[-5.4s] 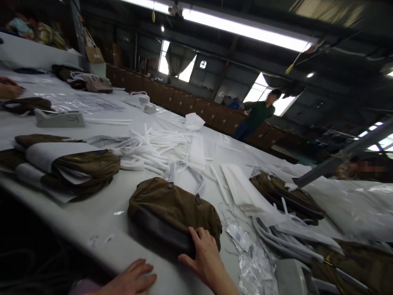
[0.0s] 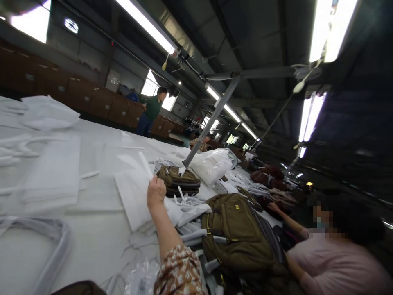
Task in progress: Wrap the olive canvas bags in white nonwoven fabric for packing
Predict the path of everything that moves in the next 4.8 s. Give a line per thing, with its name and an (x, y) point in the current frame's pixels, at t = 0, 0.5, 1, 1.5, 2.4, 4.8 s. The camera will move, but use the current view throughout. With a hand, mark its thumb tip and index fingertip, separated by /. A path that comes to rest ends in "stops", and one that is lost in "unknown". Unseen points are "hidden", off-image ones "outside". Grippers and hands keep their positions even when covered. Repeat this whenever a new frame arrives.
olive canvas handbag: (80, 289) (80, 289) (80, 289) (80, 289) outside outside
white nonwoven sheet with foam strip: (139, 168) (95, 222) outside outside outside hidden

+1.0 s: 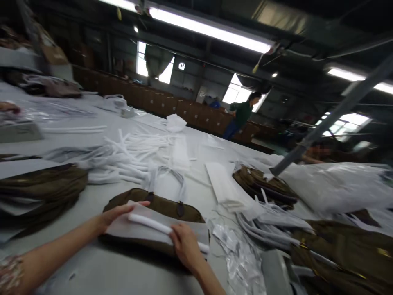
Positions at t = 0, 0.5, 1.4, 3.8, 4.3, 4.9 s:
olive canvas handbag: (157, 220) (157, 220) (153, 224) (149, 214) (151, 224) (151, 224)
white nonwoven wrapping band: hidden hidden hidden (166, 184) (167, 183) (153, 233)
right hand: (171, 232)/(169, 236) (173, 229)/(170, 218) (174, 233)/(168, 225) (165, 182)/(174, 184) (169, 179)/(170, 182) (170, 247)/(157, 234)

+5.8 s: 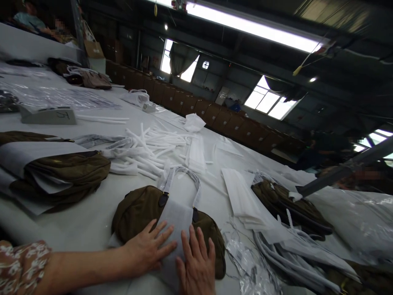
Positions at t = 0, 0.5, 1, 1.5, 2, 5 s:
white nonwoven wrapping band: (174, 234) (169, 242) (167, 256) (172, 245) (173, 238) hidden
left hand: (158, 263)/(177, 243) (156, 263)/(175, 242) (153, 264)/(176, 246) (154, 252)/(174, 248) (153, 266)/(162, 240) unknown
right hand: (181, 258)/(182, 235) outside outside/(164, 291) (180, 274)/(177, 272) (186, 261)/(184, 271) outside

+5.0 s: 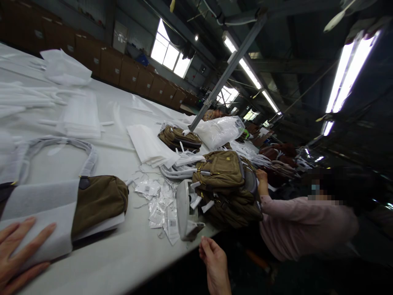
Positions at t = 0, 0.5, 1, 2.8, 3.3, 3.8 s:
white nonwoven wrapping band: hidden hidden (55, 212) hidden hidden (45, 215)
right hand: (203, 237)/(201, 242) (196, 247)/(195, 257) (110, 208)/(111, 213) (199, 212)/(197, 219) (204, 235)/(200, 238) (181, 240)/(180, 243)

